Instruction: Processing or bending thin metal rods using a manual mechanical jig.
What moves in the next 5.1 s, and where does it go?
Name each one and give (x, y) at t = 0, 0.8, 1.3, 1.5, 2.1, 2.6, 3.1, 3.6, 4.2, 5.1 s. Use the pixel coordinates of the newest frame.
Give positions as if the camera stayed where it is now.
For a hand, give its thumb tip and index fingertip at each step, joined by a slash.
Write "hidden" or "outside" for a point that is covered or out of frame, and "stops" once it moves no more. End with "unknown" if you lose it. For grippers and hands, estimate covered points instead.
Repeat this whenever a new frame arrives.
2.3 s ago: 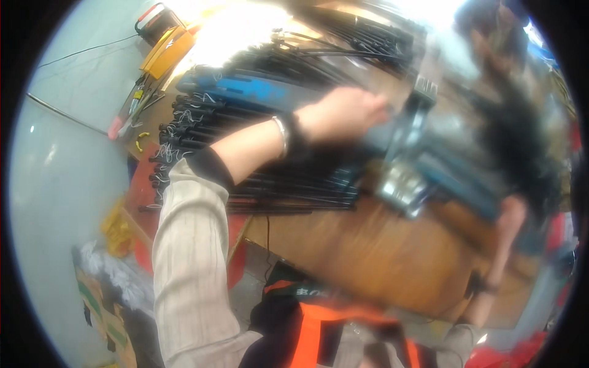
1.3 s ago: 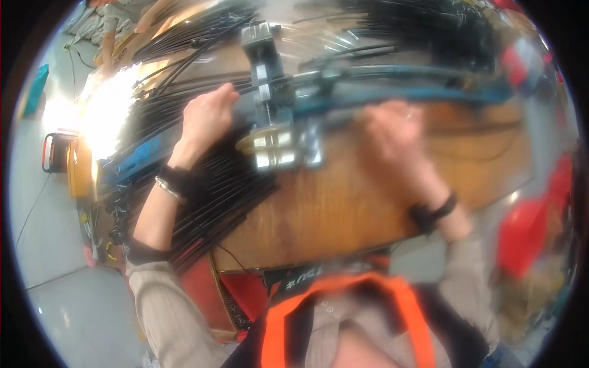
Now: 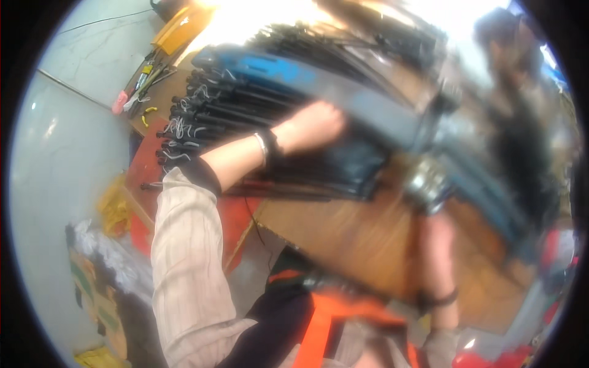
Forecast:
thin black metal rod: hidden (304, 146) (373, 207) (448, 193) (477, 188) (458, 179) (374, 17) (345, 45) (378, 92) (404, 111)
left hand: (327, 128)/(328, 127) (348, 189)/(367, 184) (368, 211)/(391, 210) (422, 195)/(442, 197) (462, 183)/(475, 188) (434, 161)/(453, 167) (334, 39)/(338, 30) (292, 70)/(295, 59) (383, 102)/(386, 97) (412, 118)/(406, 114)
right hand: (422, 223)/(423, 217) (400, 229)/(398, 225) (407, 240)/(419, 225) (461, 239)/(478, 230) (482, 234)/(494, 227) (481, 224)/(497, 214) (474, 190)/(477, 180) (422, 118)/(425, 115) (512, 210)/(512, 209) (489, 207)/(494, 194)

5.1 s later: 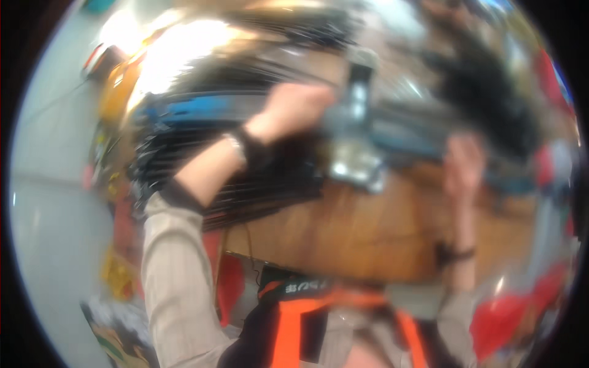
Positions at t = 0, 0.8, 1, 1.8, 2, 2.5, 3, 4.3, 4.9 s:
thin black metal rod: (318, 99) (324, 93) (268, 75) hidden hidden hidden hidden hidden hidden
thin black metal rod: hidden hidden hidden (234, 174) (241, 192) (262, 199) (262, 158) (376, 137) (238, 48)
left hand: (327, 103)/(321, 102) (320, 96)/(315, 94) (288, 82)/(285, 79) (271, 183)/(272, 178) (286, 200)/(289, 191) (311, 219)/(313, 211) (333, 213)/(330, 211) (331, 126)/(377, 120) (194, 90)/(198, 77)
right hand: (451, 159)/(451, 144) (400, 182)/(404, 175) (389, 243)/(389, 237) (362, 211)/(361, 206) (367, 205)/(365, 204) (376, 219)/(366, 206) (364, 216)/(359, 201) (412, 177)/(426, 164) (370, 101)/(371, 96)

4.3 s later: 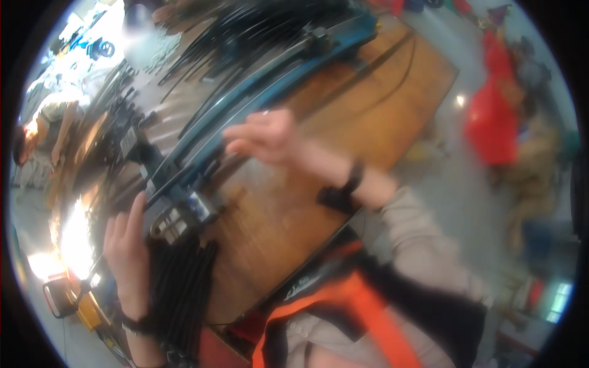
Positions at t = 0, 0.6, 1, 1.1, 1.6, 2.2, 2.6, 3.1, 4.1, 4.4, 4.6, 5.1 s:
thin black metal rod: (156, 196) (80, 235) (96, 249) (96, 246) (95, 252) (144, 194) (143, 193) (148, 187) hidden hidden hidden hidden
thin black metal rod: hidden hidden hidden hidden hidden hidden hidden hidden hidden hidden (169, 264) (202, 265)
left hand: (137, 224)/(143, 190) (92, 278)/(86, 268) (109, 291)/(101, 283) (109, 288)/(102, 279) (107, 288)/(100, 280) (147, 196)/(145, 196) (143, 194)/(142, 197) (147, 194)/(148, 197) (169, 252)/(166, 250) (174, 257)/(172, 255) (182, 264)/(181, 257) (216, 261)/(217, 247)
right hand: (223, 168)/(212, 151) (150, 165)/(150, 160) (130, 182)/(131, 176) (132, 181)/(133, 175) (144, 186)/(143, 184) (279, 58)/(278, 57) (272, 63)/(267, 59) (242, 156)/(231, 146) (249, 166)/(232, 165) (248, 169)/(232, 167) (256, 182)/(240, 179) (257, 229)/(253, 222)

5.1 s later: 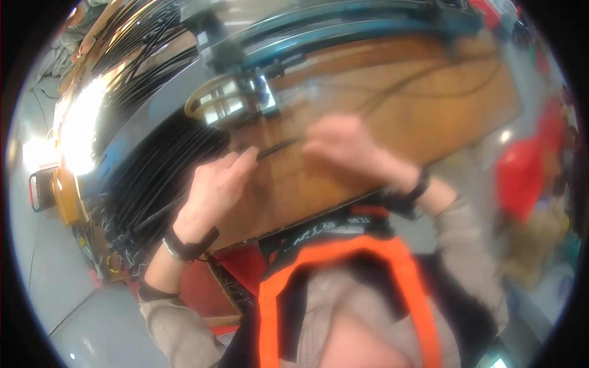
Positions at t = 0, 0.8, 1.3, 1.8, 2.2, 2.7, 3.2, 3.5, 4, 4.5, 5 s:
thin black metal rod: (225, 168) (263, 57) (285, 29) (217, 63) (201, 91) (184, 88) (76, 82) (83, 122) (100, 125) (140, 103) (190, 68)
left hand: (244, 169)/(254, 152) (239, 82)/(266, 52) (268, 48)/(289, 28) (188, 91)/(195, 61) (178, 123)/(182, 96) (184, 124)/(198, 88) (72, 141)/(72, 127) (82, 175)/(77, 160) (99, 164)/(92, 149) (145, 109)/(146, 95) (199, 66)/(192, 71)
right hand: (307, 149)/(306, 139) (379, 60)/(382, 40) (376, 40)/(389, 15) (339, 58)/(336, 40) (322, 56)/(321, 46) (318, 70)/(317, 43) (293, 36)/(289, 27) (189, 39)/(187, 37) (176, 59)/(177, 57) (382, 0)/outside (393, 7)/(393, 6)

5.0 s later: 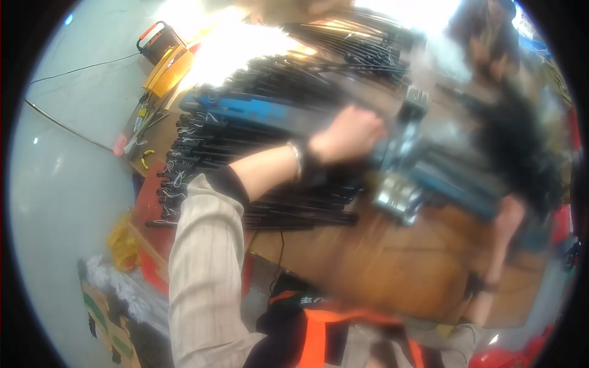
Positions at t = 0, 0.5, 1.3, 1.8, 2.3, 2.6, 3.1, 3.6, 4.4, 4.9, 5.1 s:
thin black metal rod: (368, 124) (376, 127) (386, 127) hidden hidden hidden hidden hidden hidden hidden hidden
thin black metal rod: hidden hidden hidden hidden (292, 204) (330, 222) (430, 192) (425, 195) (313, 57) (287, 80) (295, 81)
left hand: (383, 137)/(374, 133) (381, 133)/(372, 133) (384, 131)/(376, 130) (320, 173)/(321, 167) (332, 228)/(340, 219) (334, 231)/(352, 222) (416, 184)/(433, 180) (410, 177)/(429, 177) (286, 76)/(294, 66) (247, 109)/(251, 97) (258, 108)/(262, 95)
right hand: (504, 203)/(504, 202) (474, 216)/(476, 204) (428, 212)/(431, 203) (395, 253)/(392, 246) (394, 238)/(389, 233) (396, 243)/(398, 234) (471, 223)/(489, 211) (457, 216)/(476, 200) (462, 190)/(465, 183) (396, 123)/(397, 120) (381, 124)/(382, 123)

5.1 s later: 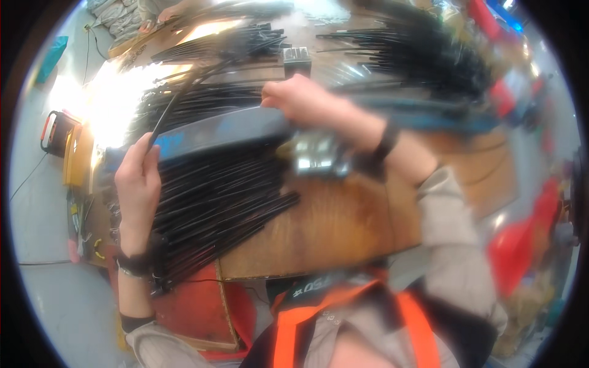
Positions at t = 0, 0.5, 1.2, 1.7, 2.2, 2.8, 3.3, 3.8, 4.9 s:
thin black metal rod: (171, 106) (248, 109) (260, 106) (269, 104) (268, 99) hidden hidden hidden hidden
thin black metal rod: hidden hidden hidden hidden hidden hidden (239, 216) (319, 205) (350, 207)
left hand: (151, 150)/(149, 136) (249, 114)/(251, 110) (272, 106)/(266, 106) (267, 106)/(261, 110) (267, 101)/(263, 104) (240, 194)/(235, 193) (301, 212)/(291, 212) (311, 209)/(310, 204) (342, 206)/(343, 197)
right hand: (271, 99)/(272, 96) (435, 101)/(434, 99) (432, 101)/(429, 94) (382, 145)/(380, 134) (358, 144)/(358, 134) (358, 190)/(350, 180) (348, 198)/(340, 192) (360, 198)/(360, 184) (372, 205)/(375, 189)

